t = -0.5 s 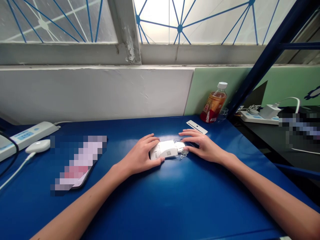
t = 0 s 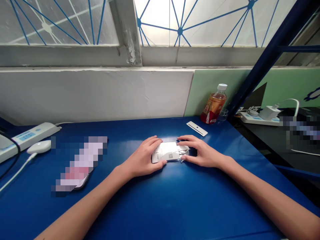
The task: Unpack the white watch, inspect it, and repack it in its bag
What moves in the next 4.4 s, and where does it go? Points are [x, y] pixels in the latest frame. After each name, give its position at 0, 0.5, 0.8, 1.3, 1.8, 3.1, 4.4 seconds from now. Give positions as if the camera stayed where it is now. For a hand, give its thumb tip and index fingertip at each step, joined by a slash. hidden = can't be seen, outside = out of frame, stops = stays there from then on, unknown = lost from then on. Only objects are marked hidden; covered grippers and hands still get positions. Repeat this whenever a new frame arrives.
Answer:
white wristwatch: [182, 149] [189, 147] [192, 142] [204, 132] [203, 135] [170, 132] [173, 132]
clear plastic bag with white card: [169, 152] [168, 151] [168, 151] [170, 155] [171, 155] [179, 159] [179, 159]
left hand: [165, 163]/[164, 143] [167, 161]/[164, 145] [167, 163]/[164, 145] [168, 168]/[166, 148] [169, 169]/[162, 147] [175, 137]/[185, 143] [178, 139]/[187, 144]
right hand: [183, 158]/[177, 145] [189, 154]/[187, 147] [189, 143]/[189, 145] [205, 119]/[197, 128] [203, 125]/[192, 122] [167, 115]/[157, 115] [171, 110]/[156, 121]

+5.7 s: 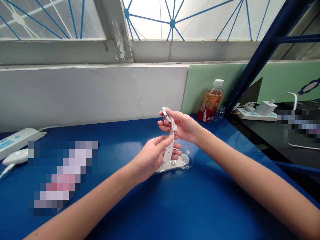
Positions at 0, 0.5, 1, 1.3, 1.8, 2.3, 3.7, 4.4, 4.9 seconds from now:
white wristwatch: [171, 131] [168, 132] [172, 135] [169, 133] [169, 132] [168, 127] [167, 131] [165, 131] [178, 145]
left hand: [174, 135]/[178, 140] [179, 141]/[186, 147] [181, 146]/[187, 146] [177, 143]/[186, 146] [176, 143]/[185, 146] [160, 127]/[180, 140] [174, 136]/[177, 144] [171, 135]/[177, 141] [171, 150]/[174, 143]
right hand: [165, 110]/[161, 114] [162, 119]/[150, 120] [165, 109]/[150, 116] [168, 107]/[150, 117] [169, 104]/[148, 118] [172, 101]/[168, 107] [169, 103]/[153, 117] [168, 112]/[157, 117] [185, 142]/[179, 137]

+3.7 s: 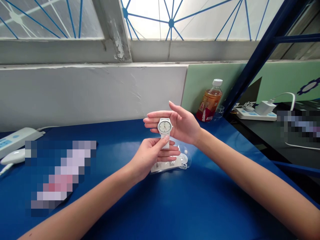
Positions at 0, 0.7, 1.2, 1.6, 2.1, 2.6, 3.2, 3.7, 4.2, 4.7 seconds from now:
white wristwatch: [165, 131] [164, 131] [177, 145] [185, 142] [186, 144] [180, 147] [173, 148] [171, 149] [173, 149] hidden
clear plastic bag with white card: [169, 163] [169, 163] [169, 163] [176, 159] [171, 157] [168, 155] stops
left hand: [173, 136]/[175, 144] [169, 135]/[175, 141] [170, 150]/[173, 143] [177, 166]/[174, 142] [169, 164]/[166, 144] [167, 163]/[165, 146] [166, 165]/[167, 147] stops
right hand: [167, 102]/[151, 117] [166, 112]/[156, 117] [183, 142]/[177, 136] [190, 140]/[186, 139] [193, 142]/[188, 142] [186, 152]/[177, 146] [183, 154]/[174, 151] [190, 158]/[173, 153] [190, 155]/[178, 152] [188, 158]/[173, 155]

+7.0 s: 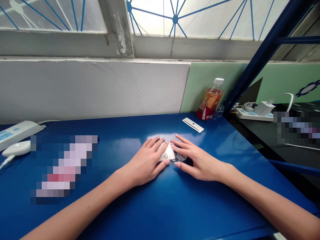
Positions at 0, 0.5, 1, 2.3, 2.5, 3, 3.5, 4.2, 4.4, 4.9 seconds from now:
clear plastic bag with white card: [169, 153] [171, 154] [172, 154] [177, 159] [175, 157] [174, 157] stops
left hand: [169, 161]/[171, 144] [170, 165]/[175, 147] [166, 157]/[169, 139] [171, 174]/[170, 142] [170, 171]/[168, 141] stops
right hand: [177, 167]/[167, 147] [184, 148]/[173, 144] [188, 145]/[181, 147] [182, 150]/[176, 139] [182, 170]/[174, 138] [183, 174]/[176, 137] [183, 174]/[175, 137] stops

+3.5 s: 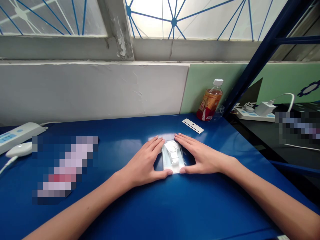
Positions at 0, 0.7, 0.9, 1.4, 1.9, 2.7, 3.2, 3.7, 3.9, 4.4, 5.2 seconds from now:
clear plastic bag with white card: [173, 157] [173, 157] [173, 157] [173, 156] [172, 154] [170, 152] stops
left hand: [170, 173]/[166, 141] [171, 173]/[166, 141] [171, 173]/[167, 141] [171, 173]/[166, 141] [167, 164]/[166, 139] stops
right hand: [182, 175]/[174, 138] [182, 174]/[174, 138] [182, 174]/[174, 136] [183, 173]/[174, 136] [181, 158]/[175, 137] [183, 162]/[174, 139] stops

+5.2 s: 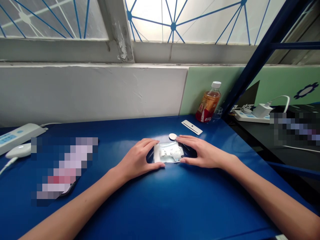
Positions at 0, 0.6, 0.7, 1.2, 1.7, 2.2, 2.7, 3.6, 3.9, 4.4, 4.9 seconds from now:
left hand: [164, 165]/[162, 143] [164, 164]/[162, 146] [163, 162]/[162, 146] [156, 151]/[159, 136] [163, 163]/[165, 146] [164, 165]/[165, 148] [164, 165]/[167, 148] [165, 169]/[160, 145] [161, 168]/[160, 143] [162, 167]/[159, 143] [162, 168]/[162, 142]
right hand: [183, 163]/[174, 139] [183, 165]/[174, 141] [183, 163]/[174, 143] [182, 146]/[178, 141] [180, 160]/[172, 143] [179, 164]/[172, 144] [180, 164]/[172, 142] [181, 162]/[176, 140] [181, 160]/[177, 140] [183, 166]/[178, 140] [182, 169]/[178, 143]

